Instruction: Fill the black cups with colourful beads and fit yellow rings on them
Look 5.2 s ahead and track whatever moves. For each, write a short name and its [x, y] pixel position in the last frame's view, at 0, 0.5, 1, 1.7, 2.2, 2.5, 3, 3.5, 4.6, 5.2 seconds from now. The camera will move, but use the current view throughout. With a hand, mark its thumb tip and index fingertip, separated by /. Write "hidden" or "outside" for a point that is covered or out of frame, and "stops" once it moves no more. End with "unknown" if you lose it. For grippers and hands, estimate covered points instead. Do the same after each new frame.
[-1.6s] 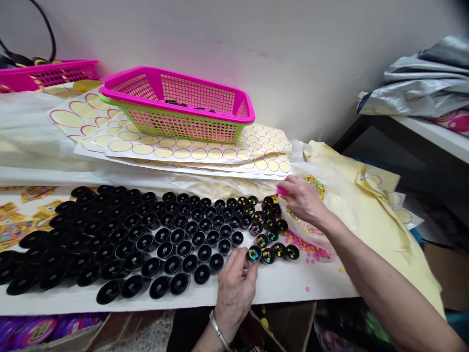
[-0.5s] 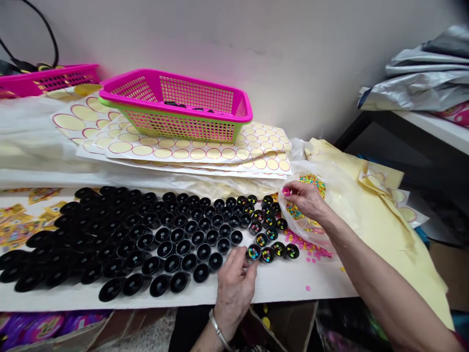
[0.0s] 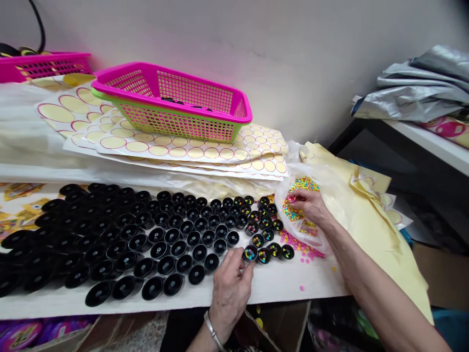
small pink scoop: [292, 198] [243, 207] [267, 206] [295, 205] [262, 211] [235, 219] [304, 200] [296, 201] [293, 206] [257, 212]
right hand: [289, 203]/[288, 199] [244, 210]/[239, 211] [248, 209]/[245, 212] [292, 210]/[292, 207] [262, 218]/[260, 213] [240, 222]/[238, 226] [299, 203]/[297, 202] [295, 207]/[296, 202] [291, 211]/[291, 210] [258, 217]/[254, 215]

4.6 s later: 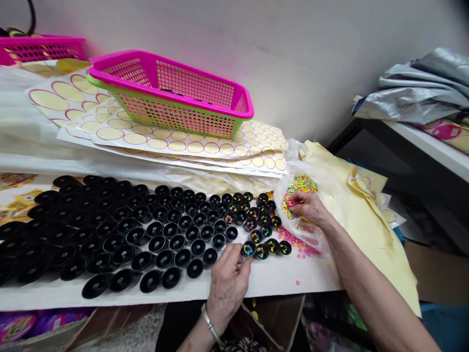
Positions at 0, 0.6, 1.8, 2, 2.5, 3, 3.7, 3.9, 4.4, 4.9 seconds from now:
small pink scoop: [291, 203] [256, 208] [295, 200] [297, 204] [291, 206] [236, 229] [295, 212] [295, 208] [278, 215] [240, 228]
right hand: [289, 208]/[289, 207] [257, 213]/[253, 211] [294, 206]/[294, 200] [295, 207]/[294, 209] [290, 212]/[291, 205] [242, 231]/[240, 237] [302, 216]/[299, 218] [291, 213]/[290, 209] [278, 223]/[277, 216] [241, 230]/[238, 236]

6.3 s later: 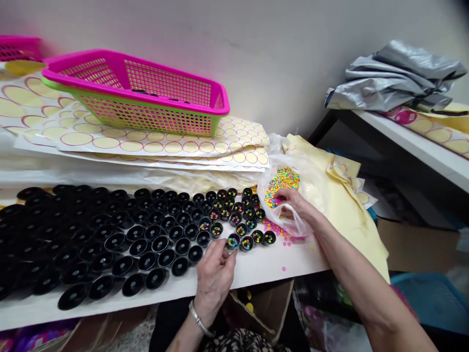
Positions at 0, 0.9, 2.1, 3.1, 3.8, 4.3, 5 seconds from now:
small pink scoop: [277, 200] [212, 237] [303, 327] [327, 291] [338, 241] [304, 236] [253, 229]
left hand: [232, 251]/[232, 241] [223, 259]/[230, 253] [234, 255]/[235, 247] [288, 289]/[293, 280] [290, 251]/[293, 256] [225, 295]/[233, 291] [189, 287]/[178, 280]
right hand: [276, 206]/[277, 205] [216, 238]/[213, 244] [309, 345]/[303, 324] [329, 301]/[324, 282] [337, 249]/[332, 232] [287, 198]/[283, 197] [253, 237]/[251, 226]

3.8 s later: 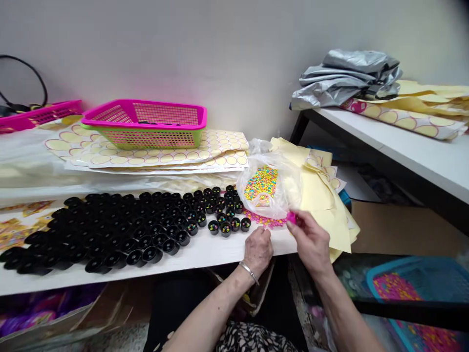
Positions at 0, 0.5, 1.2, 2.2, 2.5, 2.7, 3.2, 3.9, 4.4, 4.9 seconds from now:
small pink scoop: [291, 217] [260, 214] [218, 210] [217, 209] [217, 208] [260, 188] [260, 186] [190, 243] [188, 241] [259, 192]
black cup: [171, 246] [171, 246] [170, 248] [183, 248] [185, 247] [185, 245] [186, 243] [190, 247] [190, 247] [187, 244]
black cup: [182, 238] [182, 238] [182, 241] [194, 238] stops
left hand: [266, 236]/[270, 240] [201, 265]/[204, 259] [176, 262]/[165, 254] [189, 249]/[181, 238] [192, 248]/[182, 238] [190, 248]/[181, 238] [192, 247]/[181, 236] [190, 252]/[189, 244] [192, 250]/[189, 243] [193, 246]/[184, 237]
right hand: [289, 223]/[288, 211] [266, 192]/[264, 192] [217, 216]/[217, 209] [202, 238]/[198, 244] [217, 210]/[213, 210] [260, 189]/[259, 191] [256, 189]/[258, 185] [190, 244]/[190, 247] [190, 241]/[192, 245] [259, 193]/[257, 196]

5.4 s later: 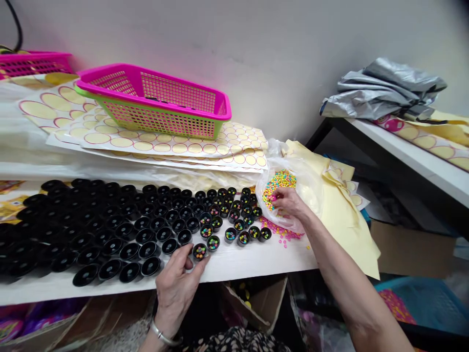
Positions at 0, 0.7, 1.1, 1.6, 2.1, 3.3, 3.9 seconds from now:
small pink scoop: [274, 198] [202, 226] [228, 208] [254, 190] [274, 194] [205, 209] hidden
left hand: [204, 256]/[193, 243] [202, 264]/[194, 255] [200, 264]/[194, 255] [202, 263]/[194, 255] [212, 250]/[192, 234] [198, 274]/[192, 262] [197, 270]/[190, 261]
right hand: [272, 202]/[271, 201] [202, 231]/[199, 232] [198, 227]/[197, 229] [252, 193]/[249, 191] [271, 202]/[268, 201] [207, 211]/[202, 213] [207, 209]/[204, 213]

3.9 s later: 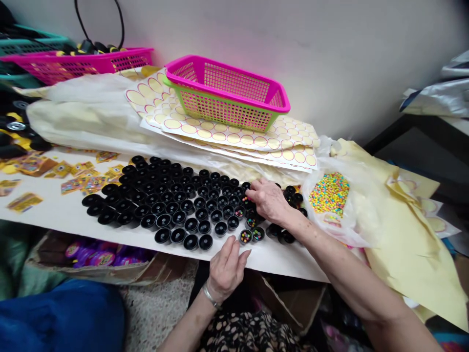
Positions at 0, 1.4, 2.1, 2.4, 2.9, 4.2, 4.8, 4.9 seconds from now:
small pink scoop: hidden [329, 192] [328, 192] [325, 189] [292, 187] [316, 195] [295, 183] [278, 182]
left hand: [244, 251]/[241, 241] [242, 241]/[243, 240] stops
right hand: [256, 197]/[251, 201] [324, 194]/[327, 191] [323, 190]/[329, 191] [320, 192]/[325, 187] [291, 193]/[291, 186] [318, 197]/[320, 197] [292, 188]/[290, 183] [277, 186]/[273, 184]

